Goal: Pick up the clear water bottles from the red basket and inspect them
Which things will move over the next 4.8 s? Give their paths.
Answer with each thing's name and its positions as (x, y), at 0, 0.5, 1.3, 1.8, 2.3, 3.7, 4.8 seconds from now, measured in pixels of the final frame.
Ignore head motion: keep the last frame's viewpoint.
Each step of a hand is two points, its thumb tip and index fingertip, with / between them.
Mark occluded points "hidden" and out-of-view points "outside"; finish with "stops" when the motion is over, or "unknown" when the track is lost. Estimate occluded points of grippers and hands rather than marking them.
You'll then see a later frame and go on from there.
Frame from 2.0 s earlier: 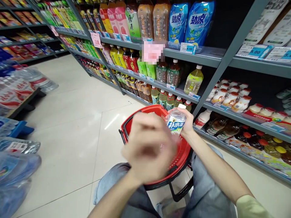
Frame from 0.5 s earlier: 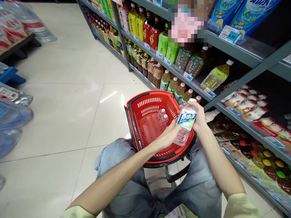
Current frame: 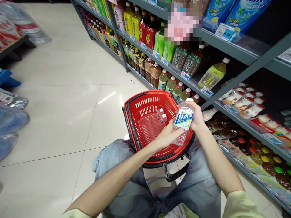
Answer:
clear water bottle with blue and green label: (183, 121) (186, 116) (191, 125) (188, 124) (187, 124) (183, 124) (186, 125)
left hand: (184, 129)/(180, 119) (188, 137)/(179, 118) (193, 136)/(191, 128) (189, 130)/(191, 132) (188, 129)/(190, 131) (190, 137)/(182, 129) (190, 131)/(187, 131)

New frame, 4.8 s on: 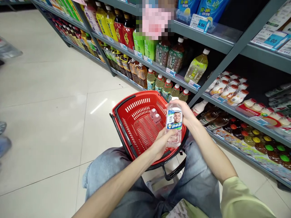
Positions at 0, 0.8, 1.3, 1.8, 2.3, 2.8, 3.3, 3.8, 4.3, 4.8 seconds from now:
left hand: (179, 130)/(177, 129) (177, 131)/(176, 129) (177, 131)/(176, 129) (176, 129)/(176, 128) (178, 129)/(176, 128) (179, 131)/(178, 128) (177, 131)/(177, 128) (165, 123)/(182, 131) (173, 122)/(180, 129) (179, 139)/(168, 125)
right hand: (170, 102)/(171, 104) (168, 104)/(167, 106) (168, 103)/(168, 106) (168, 102)/(168, 104) (168, 101)/(169, 104) (169, 103)/(169, 104) (168, 103)/(168, 106) (176, 99)/(174, 101) (180, 99)/(178, 99) (168, 103)/(171, 108)

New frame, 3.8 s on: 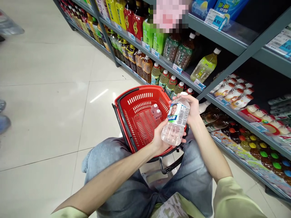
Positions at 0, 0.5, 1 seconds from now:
left hand: (169, 118)/(183, 127) (177, 118)/(182, 126) (180, 135)/(170, 121)
right hand: (182, 96)/(180, 98) (186, 96)/(184, 95) (174, 99)/(176, 104)

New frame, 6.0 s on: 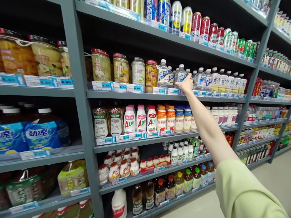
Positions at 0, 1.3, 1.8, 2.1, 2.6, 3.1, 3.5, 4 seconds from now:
right hand: (176, 85)/(188, 75) outside outside outside unknown

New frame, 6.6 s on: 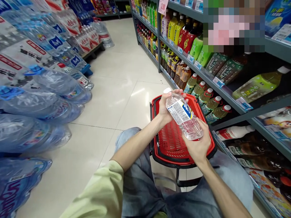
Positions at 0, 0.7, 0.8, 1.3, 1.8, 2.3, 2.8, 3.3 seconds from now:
clear water bottle with blue and yellow label: (183, 115) (179, 123) (177, 124) (175, 123) (180, 121) (182, 118) (186, 120) (181, 123)
left hand: (172, 93)/(177, 92) (173, 98)/(175, 100) (172, 100)/(175, 102) (169, 99)/(173, 101) (175, 95)/(180, 97) (179, 93)/(187, 95) (185, 97)/(194, 98) (178, 100)/(183, 103)
right hand: (184, 131)/(196, 119) (180, 139)/(178, 145) (178, 140)/(175, 147) (177, 138)/(176, 145) (181, 135)/(181, 140) (180, 135)/(191, 133) (198, 130)/(184, 129) (184, 133)/(175, 138)

